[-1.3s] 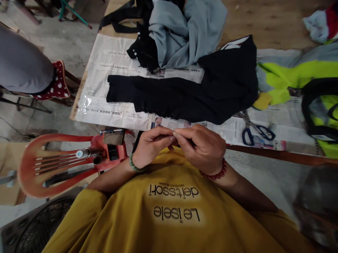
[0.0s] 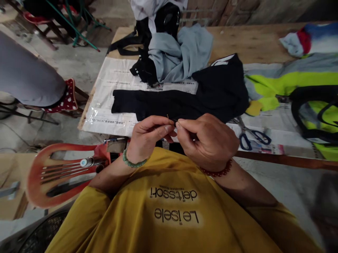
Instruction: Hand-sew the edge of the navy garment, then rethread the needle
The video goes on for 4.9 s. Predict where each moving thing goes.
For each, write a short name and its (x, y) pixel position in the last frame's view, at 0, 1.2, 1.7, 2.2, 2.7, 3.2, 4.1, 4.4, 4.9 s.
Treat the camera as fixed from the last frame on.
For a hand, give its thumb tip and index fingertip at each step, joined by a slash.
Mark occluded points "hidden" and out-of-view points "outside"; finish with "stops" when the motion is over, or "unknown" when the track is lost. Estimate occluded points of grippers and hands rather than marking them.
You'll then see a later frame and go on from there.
small sewing needle: (168, 117) (174, 121) (177, 123) (177, 123) stops
thin dark sewing thread: (175, 122) (179, 125) (180, 126) (181, 126) (180, 125) (180, 126) (180, 126) (181, 125) hidden
left hand: (172, 128)/(172, 125) (177, 133)/(175, 128) (179, 135)/(178, 130) (179, 135)/(177, 130) (179, 135)/(178, 130) (179, 134)/(178, 130) (179, 135)/(178, 131) stops
right hand: (179, 123)/(179, 126) (185, 129)/(179, 130) (184, 129)/(183, 130) (185, 128)/(183, 131) (184, 127)/(182, 131) (186, 129)/(183, 132) (185, 128)/(183, 130) stops

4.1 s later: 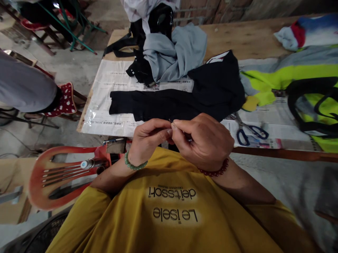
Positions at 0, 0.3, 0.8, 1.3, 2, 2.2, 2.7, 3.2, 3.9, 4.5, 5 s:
small sewing needle: (170, 121) (170, 121) (171, 121) (171, 122) (172, 122) (172, 121) (172, 120) (174, 119) (175, 119) (176, 119) (174, 115)
thin dark sewing thread: (172, 122) (172, 122) hidden hidden (174, 123) (174, 123) (175, 122) (178, 122) (179, 121) (179, 122) (181, 119)
left hand: (172, 132)/(171, 128) (172, 133)/(172, 130) (173, 133)/(173, 129) (173, 133)/(172, 128) (174, 132)/(173, 128) (173, 132)/(173, 129) (173, 131)/(173, 128) (176, 129)/(176, 127) (177, 129)/(177, 128) (176, 129)/(177, 128) (176, 126)/(177, 124)
right hand: (176, 124)/(175, 127) (176, 124)/(173, 128) (176, 124)/(174, 126) (176, 125)/(173, 127) (179, 125)/(177, 128) (181, 125)/(176, 128) (180, 124)/(177, 126) (183, 124)/(179, 126) (185, 123)/(180, 125) (185, 124)/(182, 126) (186, 122)/(184, 123)

